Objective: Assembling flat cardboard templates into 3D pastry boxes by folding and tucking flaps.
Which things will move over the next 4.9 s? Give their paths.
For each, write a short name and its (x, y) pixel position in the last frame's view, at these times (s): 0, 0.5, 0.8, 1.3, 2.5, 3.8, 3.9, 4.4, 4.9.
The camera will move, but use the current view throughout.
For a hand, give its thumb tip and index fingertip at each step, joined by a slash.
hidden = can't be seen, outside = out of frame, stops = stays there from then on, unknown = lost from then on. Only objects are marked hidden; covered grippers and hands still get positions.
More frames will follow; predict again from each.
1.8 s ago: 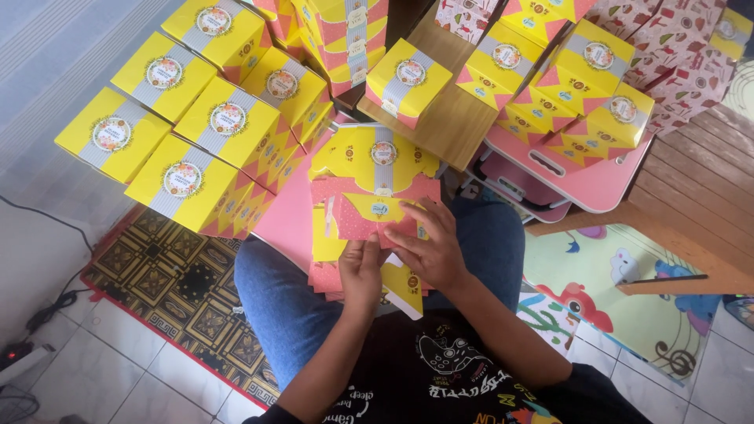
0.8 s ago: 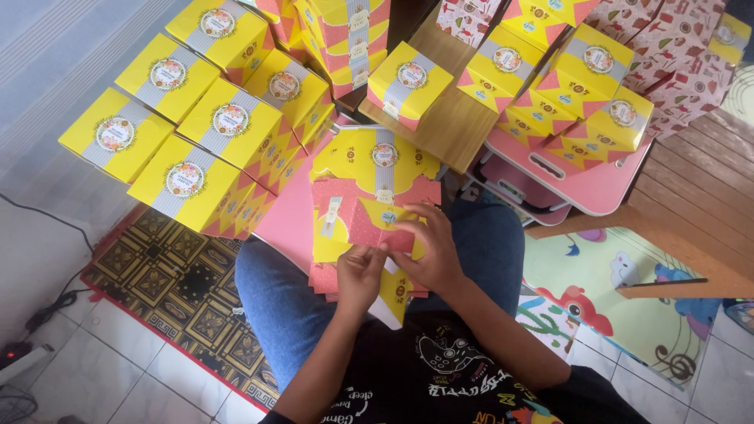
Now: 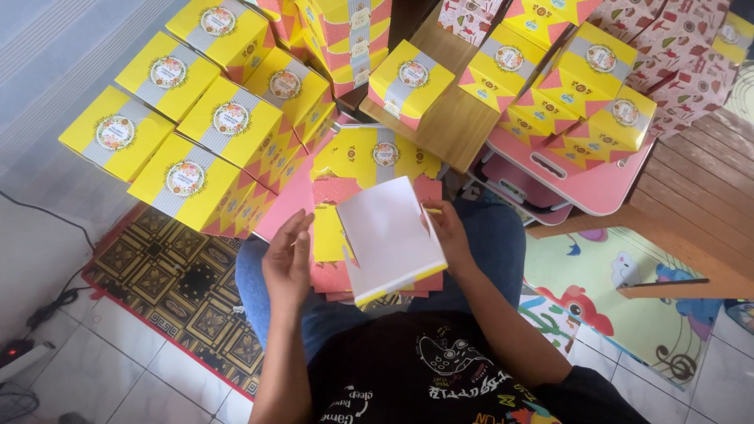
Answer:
yellow and pink cardboard pastry box: (390, 239) (395, 238) (398, 233) (395, 236) (360, 228) (397, 244) (397, 244) (398, 243) (391, 242)
left hand: (302, 235)/(303, 212) (369, 280)/(358, 237) (367, 266)/(352, 246) (357, 275)/(354, 259) (310, 255)/(325, 233) (396, 286)/(360, 221) (395, 280)/(358, 220) (395, 276)/(361, 222) (389, 271)/(357, 227)
right hand: (423, 216)/(426, 206) (425, 219)/(424, 219) (427, 224)/(422, 219) (424, 220)/(427, 211) (398, 264)/(421, 197) (407, 263)/(409, 214) (408, 261)/(411, 220) (416, 268)/(414, 249) (431, 257)/(420, 248)

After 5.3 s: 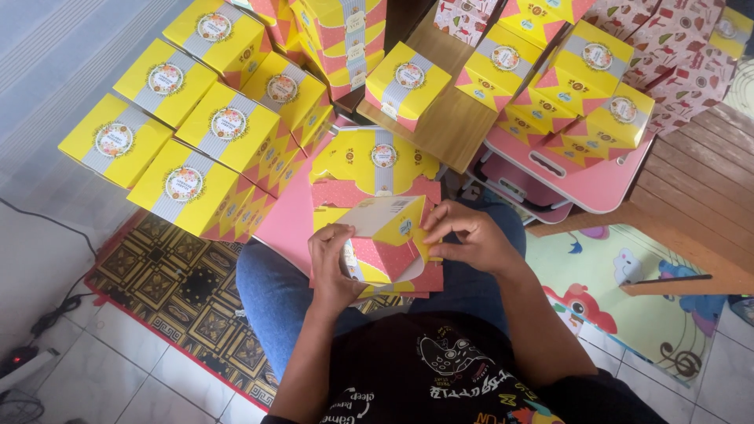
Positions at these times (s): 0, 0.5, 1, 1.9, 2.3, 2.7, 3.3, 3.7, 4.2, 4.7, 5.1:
yellow and pink cardboard pastry box: (384, 241) (384, 243) (387, 243) (394, 242) (397, 236) (398, 241) (390, 241) (399, 210) (380, 222) stops
left hand: (384, 268)/(356, 230) (381, 263)/(361, 232) (382, 262)/(357, 231) (388, 266)/(356, 217) (390, 271)/(361, 216) (385, 264)/(365, 217) (339, 245)/(335, 199) (398, 271)/(370, 233) (381, 250)/(343, 221) (376, 244)/(345, 228) (373, 242)/(338, 227)
right hand: (428, 254)/(424, 242) (419, 255)/(417, 228) (419, 255)/(424, 178) (405, 275)/(405, 192) (405, 267)/(410, 193) (406, 260)/(410, 199) (418, 233)/(424, 198) (448, 221)/(439, 200) (434, 231)/(439, 196) (408, 237)/(429, 249) (409, 228)/(433, 243)

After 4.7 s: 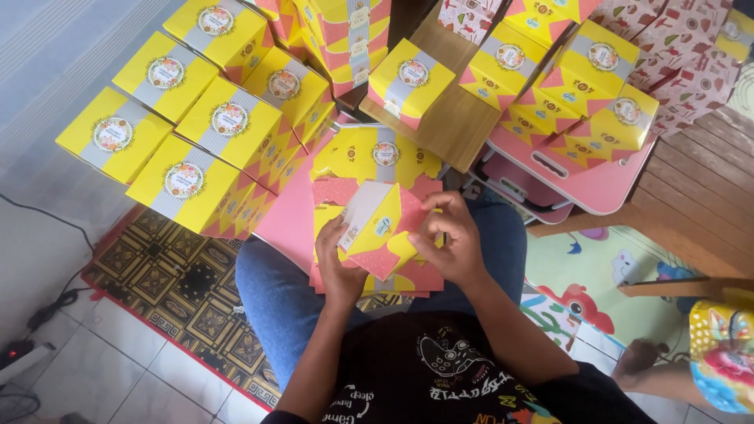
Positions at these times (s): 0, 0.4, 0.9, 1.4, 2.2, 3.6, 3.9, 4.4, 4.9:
yellow and pink cardboard pastry box: (382, 226) (379, 222) (383, 224) (395, 230) (396, 238) (402, 223) (393, 233) (385, 218) (384, 219)
left hand: (376, 243)/(346, 226) (373, 241)/(339, 225) (382, 247)/(349, 223) (386, 271)/(360, 226) (384, 280)/(362, 228) (377, 264)/(351, 216) (371, 241)/(340, 209) (375, 241)/(361, 220) (372, 229)/(357, 209)
right hand: (409, 236)/(430, 249) (410, 227)/(434, 242) (401, 225)/(428, 232) (408, 269)/(415, 185) (412, 264)/(404, 245) (436, 228)/(442, 181) (413, 215)/(420, 186) (407, 212)/(411, 201) (406, 212)/(414, 216)

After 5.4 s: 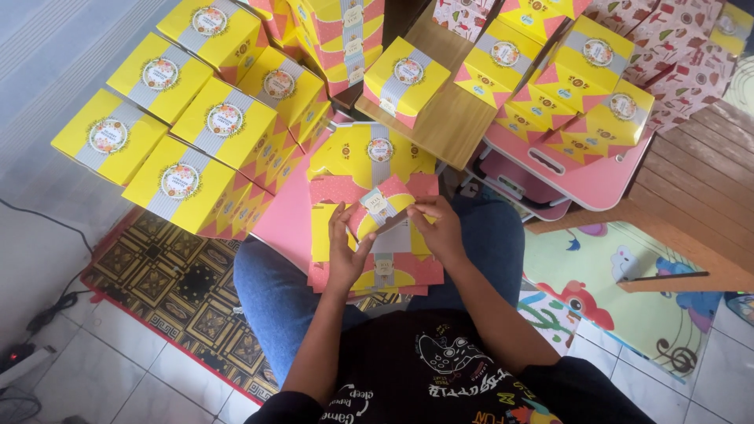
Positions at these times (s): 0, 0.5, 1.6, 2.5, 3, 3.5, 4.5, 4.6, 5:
yellow and pink cardboard pastry box: (382, 213) (382, 212) (382, 212) (382, 215) (384, 238) (383, 243) (379, 246) (379, 246) (380, 232)
left hand: (372, 232)/(355, 208) (379, 232)/(356, 211) (383, 235)/(355, 207) (383, 240)/(355, 210) (352, 241)/(347, 216) (344, 240)/(353, 223) (332, 226)/(344, 215) (330, 227)/(339, 216) (340, 225)/(346, 224)
right hand: (409, 211)/(408, 207) (411, 218)/(407, 202) (378, 224)/(392, 211) (416, 213)/(418, 208) (405, 230)/(412, 189) (410, 231)/(407, 199) (396, 222)/(405, 196) (392, 222)/(401, 194) (396, 226)/(415, 195)

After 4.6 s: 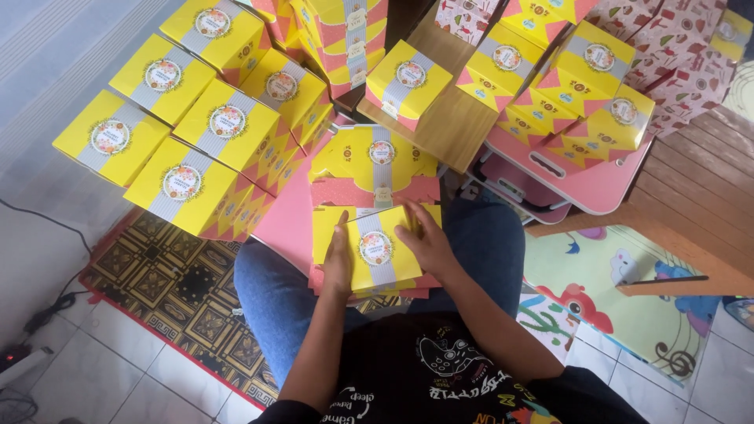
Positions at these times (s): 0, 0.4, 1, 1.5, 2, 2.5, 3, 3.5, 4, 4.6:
yellow and pink cardboard pastry box: (379, 247) (380, 233) (380, 164) (327, 108) (305, 97) (283, 84) (276, 72) stops
left hand: (330, 228)/(339, 217) (340, 226)/(346, 225) (361, 223)/(352, 206) (366, 225)/(353, 203) (366, 226)/(352, 206) (365, 227)/(350, 209) (365, 226)/(351, 209) (358, 232)/(348, 208) (371, 228)/(356, 203) (328, 237)/(308, 221)
right hand: (393, 223)/(402, 196) (397, 227)/(415, 197) (404, 174)/(427, 167) (350, 117)/(376, 118) (326, 105)/(352, 115) (322, 101)/(326, 102) (315, 98)/(316, 96) (332, 178)/(332, 169) (407, 234)/(423, 208) (425, 230)/(443, 211)

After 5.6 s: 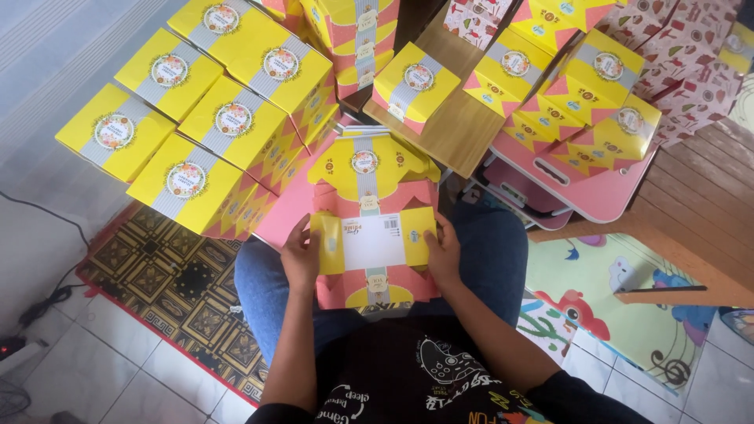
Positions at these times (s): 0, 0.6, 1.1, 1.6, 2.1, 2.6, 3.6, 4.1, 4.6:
yellow and pink cardboard box template: (371, 219) (372, 217) (368, 218) (371, 229) (390, 224) (353, 229) (367, 214) stops
left hand: (315, 234)/(306, 218) (298, 221)/(331, 226) (309, 220)/(323, 211) (334, 249)/(315, 223) (399, 268)/(390, 244) (366, 267)/(336, 251) (369, 276)/(374, 244) (376, 247)/(373, 238) (385, 234)/(366, 218)
right hand: (426, 231)/(435, 215) (426, 230)/(432, 220) (425, 234)/(433, 218) (420, 245)/(434, 218) (435, 238)/(434, 212) (397, 291)/(375, 279) (399, 264)/(387, 248) (404, 244)/(397, 233) (401, 233)/(410, 209)

